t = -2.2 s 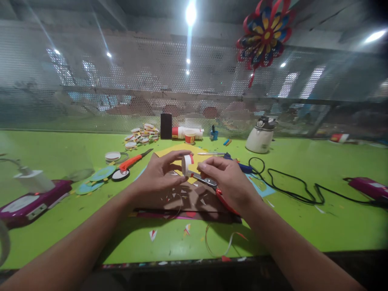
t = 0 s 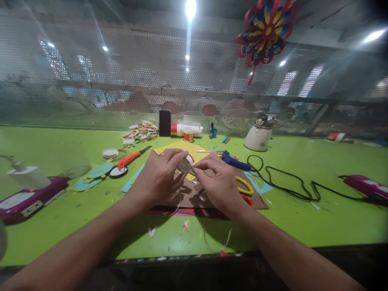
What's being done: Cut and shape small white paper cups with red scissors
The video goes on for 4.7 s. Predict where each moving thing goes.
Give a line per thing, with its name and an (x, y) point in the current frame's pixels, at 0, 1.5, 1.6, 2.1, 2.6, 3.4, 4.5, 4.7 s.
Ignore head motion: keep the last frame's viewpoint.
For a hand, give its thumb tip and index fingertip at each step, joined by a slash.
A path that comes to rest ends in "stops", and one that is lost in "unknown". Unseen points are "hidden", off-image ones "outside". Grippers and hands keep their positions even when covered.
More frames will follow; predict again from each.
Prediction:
left hand: (183, 170)/(188, 154) (184, 175)/(193, 157) (185, 176)/(193, 158) (184, 172)/(185, 155) (188, 174)/(190, 154) (192, 176)/(194, 162) (189, 178)/(193, 152) (188, 180)/(193, 152)
right hand: (196, 167)/(192, 171) (199, 169)/(196, 177) (199, 169)/(196, 177) (200, 168)/(199, 175) (202, 154)/(204, 166) (190, 163)/(194, 173) (198, 157)/(193, 165) (198, 156)/(195, 164)

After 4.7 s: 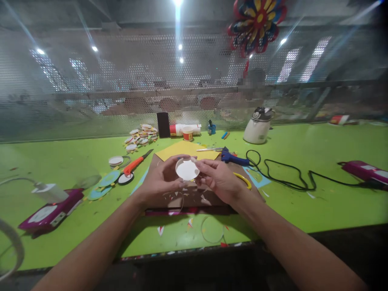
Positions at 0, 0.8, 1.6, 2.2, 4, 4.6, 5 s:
small white cut-down paper cup: (187, 170) (187, 169) (184, 171) (188, 163) (161, 162) (173, 167) (175, 168)
scissors with red and yellow handles: (220, 179) (220, 179) (220, 179) (220, 179) (214, 178) (210, 178) (207, 177)
left hand: (187, 185)/(190, 159) (186, 183)/(187, 158) (190, 184)/(191, 160) (180, 170)/(184, 155) (166, 162)/(166, 158) (171, 162)/(177, 160) (173, 163)/(182, 159)
right hand: (194, 163)/(192, 169) (203, 152)/(195, 172) (193, 166)/(192, 175) (195, 159)/(194, 169) (217, 181)/(214, 176) (203, 187)/(202, 188) (205, 189)/(205, 187)

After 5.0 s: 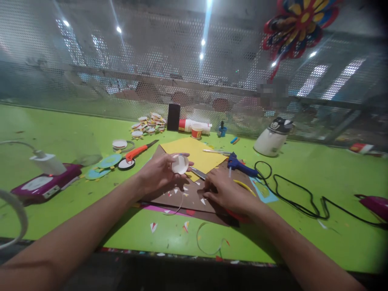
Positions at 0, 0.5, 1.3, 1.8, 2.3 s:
small white cut-down paper cup: (179, 164) (182, 164) (179, 162) (166, 154) (161, 160)
left hand: (179, 159)/(189, 156) (191, 177)/(189, 149) (191, 168)/(184, 157) (168, 145)/(171, 149) (164, 155)/(165, 156)
right hand: (206, 192)/(207, 190) (209, 182)/(204, 184) (208, 179)/(205, 183) (208, 181)/(202, 181) (207, 181)/(202, 181)

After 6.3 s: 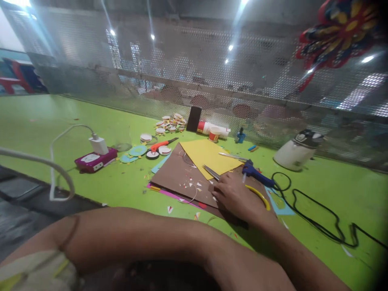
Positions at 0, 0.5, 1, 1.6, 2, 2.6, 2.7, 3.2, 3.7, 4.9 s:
scissors with red and yellow handles: (222, 181) (222, 181) (222, 181) (231, 182) (227, 185) (221, 181) (222, 183) (227, 187) stops
small brown paper square: hidden hidden (218, 174) (205, 162) (195, 155) hidden hidden hidden (160, 159) (160, 159)

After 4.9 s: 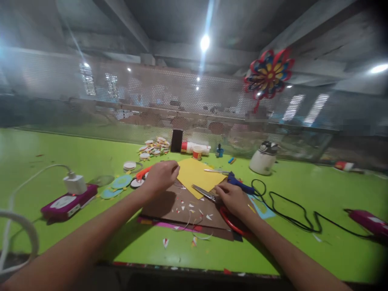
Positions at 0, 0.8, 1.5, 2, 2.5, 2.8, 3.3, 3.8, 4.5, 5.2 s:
scissors with red and yellow handles: (216, 200) (218, 201) (218, 201) (218, 201) (218, 201) (221, 203) (219, 203) (230, 187) (225, 182) (225, 189)
red and white paper cup: (197, 154) (197, 154) (202, 148) (210, 167) (200, 167) (175, 151) (173, 153) (175, 152) (186, 157) (191, 160)
left hand: (176, 169)/(175, 173) (184, 190)/(182, 196) (185, 191)/(184, 197) (192, 178)/(190, 167) (196, 169)/(193, 163) (171, 151)/(172, 152) (167, 152)/(170, 154) (171, 152)/(168, 147) (182, 166)/(181, 151) (189, 169)/(184, 154)
right hand: (213, 189)/(214, 186) (207, 153)/(209, 150) (204, 153)/(206, 150) (213, 174)/(212, 172) (215, 181)/(214, 182) (224, 206)/(221, 199) (235, 220)/(221, 202) (233, 197)/(223, 186) (218, 187)/(213, 182) (220, 195)/(216, 185)

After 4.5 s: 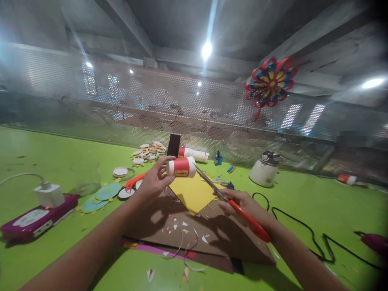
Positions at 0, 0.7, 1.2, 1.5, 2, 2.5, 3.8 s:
scissors with red and yellow handles: (224, 197) (225, 205) (223, 211) (223, 209) (223, 212) (219, 217) (222, 217)
red and white paper cup: (182, 167) (187, 171) (186, 172) (187, 171) (188, 174) (184, 177) (186, 180)
left hand: (177, 177)/(177, 159) (184, 182)/(179, 164) (183, 178)/(180, 160) (183, 179)/(180, 158) (181, 178)/(178, 158) (184, 178)/(181, 160) (185, 181)/(184, 163)
right hand: (217, 204)/(211, 196) (219, 213)/(214, 200) (217, 217)/(212, 204) (219, 214)/(213, 201) (219, 218)/(212, 205) (214, 223)/(209, 214) (218, 224)/(211, 220)

